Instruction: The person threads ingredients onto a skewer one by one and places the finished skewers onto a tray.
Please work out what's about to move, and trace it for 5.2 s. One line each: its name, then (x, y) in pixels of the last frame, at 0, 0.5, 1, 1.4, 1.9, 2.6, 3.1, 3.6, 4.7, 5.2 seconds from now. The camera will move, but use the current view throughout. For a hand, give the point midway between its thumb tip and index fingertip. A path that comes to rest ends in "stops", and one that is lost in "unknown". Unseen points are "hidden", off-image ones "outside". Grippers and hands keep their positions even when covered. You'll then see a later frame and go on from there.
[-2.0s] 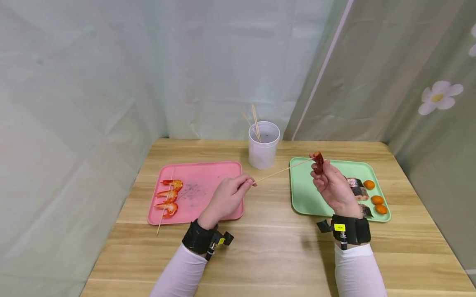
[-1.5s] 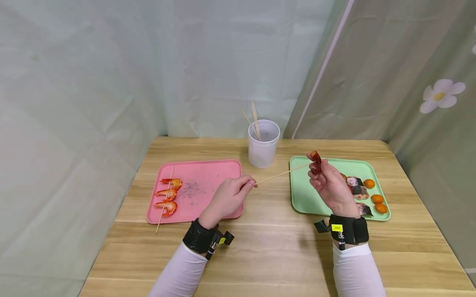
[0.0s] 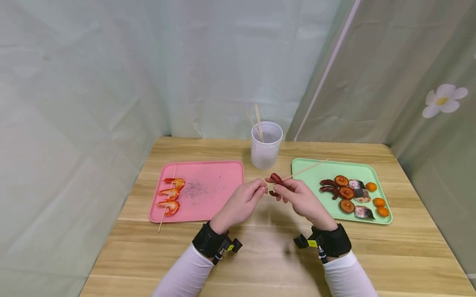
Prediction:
wooden skewer: (295, 174) (293, 177) (291, 176) (286, 169) (279, 162) (277, 159) (274, 159) (274, 159) (282, 172) (285, 176)
dark red octopus tentacle: (277, 181) (276, 183) (272, 183) (268, 180) (264, 175) (261, 173) (259, 173) (259, 173) (265, 181) (267, 184)
dark red octopus tentacle: (329, 190) (329, 190) (329, 190) (329, 190) (329, 190) (329, 190) (329, 190) (324, 191) (319, 167) (321, 167)
left hand: (258, 191) (258, 192) (256, 191) (251, 186) (246, 180) (243, 179) (241, 178) (241, 178) (246, 186) (248, 189)
right hand: (266, 189) (265, 193) (259, 194) (257, 194) (261, 188) (288, 174) (319, 185) (318, 193) (311, 168) (314, 168)

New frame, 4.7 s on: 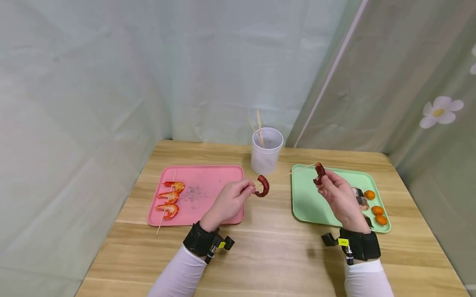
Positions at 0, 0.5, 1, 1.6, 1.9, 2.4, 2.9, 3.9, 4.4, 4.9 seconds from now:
wooden skewer: (283, 177) (285, 181) (286, 183) (286, 183) (287, 183) (286, 183) (286, 182) (295, 187) (291, 182) (288, 179)
dark red octopus tentacle: (266, 186) (268, 189) (269, 191) (268, 191) (269, 191) (268, 190) (270, 190) (276, 194) (272, 191) (270, 188)
dark red octopus tentacle: (321, 172) (322, 172) (323, 172) (323, 173) (324, 172) (324, 173) (318, 175) (292, 187) (287, 185) (283, 182)
left hand: (247, 190) (249, 193) (250, 195) (250, 194) (250, 195) (250, 193) (251, 194) (258, 198) (254, 195) (250, 192)
right hand: (312, 174) (314, 173) (314, 173) (315, 175) (314, 173) (315, 174) (308, 176) (279, 189) (282, 189) (315, 182)

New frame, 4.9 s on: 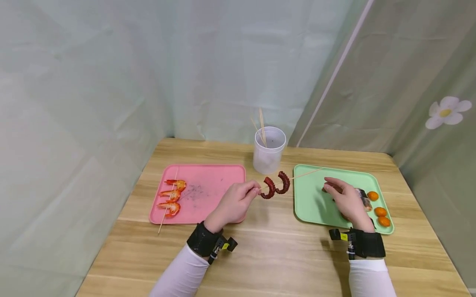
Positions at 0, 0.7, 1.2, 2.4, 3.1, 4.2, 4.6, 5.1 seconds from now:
wooden skewer: (290, 179) (288, 178) (288, 176) (289, 179) (289, 181) (289, 186) (289, 188) (290, 189)
dark red octopus tentacle: (324, 190) (328, 191) (328, 192) (326, 171) (324, 172) (314, 180) (314, 181) (311, 184)
right hand: (317, 182) (322, 190) (321, 192) (320, 170) (318, 170) (302, 175) (298, 180) (291, 188)

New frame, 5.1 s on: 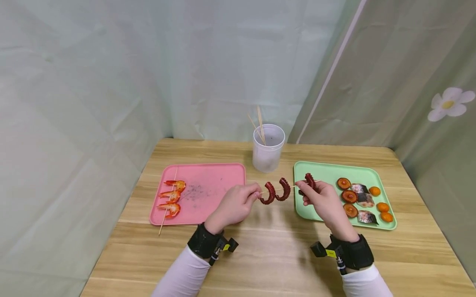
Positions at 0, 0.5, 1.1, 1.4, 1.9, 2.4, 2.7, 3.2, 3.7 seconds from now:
wooden skewer: (290, 187) (291, 184) (284, 181) (251, 177) (192, 193) (189, 201) (184, 199) (186, 200) (189, 188)
dark red octopus tentacle: (271, 193) (275, 192) (270, 189) (240, 189) (191, 199) (191, 206) (189, 205) (190, 206) (193, 207)
dark red octopus tentacle: (286, 189) (289, 187) (283, 183) (251, 180) (195, 188) (194, 195) stops
dark red octopus tentacle: (311, 182) (303, 183) (298, 178) (263, 173) (199, 179) (198, 184) (189, 183) stops
left hand: (253, 196) (258, 196) (252, 193) (224, 194) (176, 205) (178, 215) (176, 214) (174, 214) (182, 200)
right hand: (291, 186) (291, 185) (291, 182) (294, 175) (288, 177) (286, 179) (286, 181) (283, 182) (283, 173)

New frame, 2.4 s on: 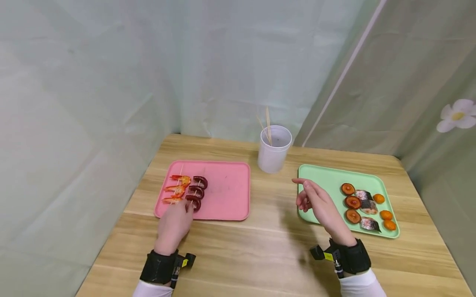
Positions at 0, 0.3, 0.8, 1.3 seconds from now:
wooden skewer: (194, 196) (189, 194) (191, 196) (195, 184)
left hand: (183, 209) (181, 209) (179, 209) (187, 195)

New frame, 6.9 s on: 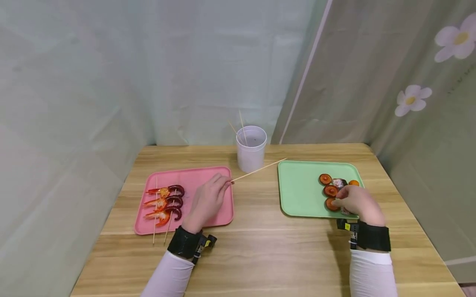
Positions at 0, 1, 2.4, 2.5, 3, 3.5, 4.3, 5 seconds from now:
wooden skewer: (255, 171) (253, 170) (271, 184) (270, 183) (271, 185) (270, 187) (265, 183) (271, 185)
round brown mushroom: (332, 205) (328, 204) (305, 173) (304, 173) (305, 174) (302, 177) (294, 172) (278, 180)
left hand: (223, 183) (222, 183) (237, 195) (238, 195) (239, 197) (236, 198) (233, 196) (238, 201)
right hand: (329, 203) (321, 207) (296, 167) (294, 168) (296, 167) (292, 170) (285, 171) (267, 182)

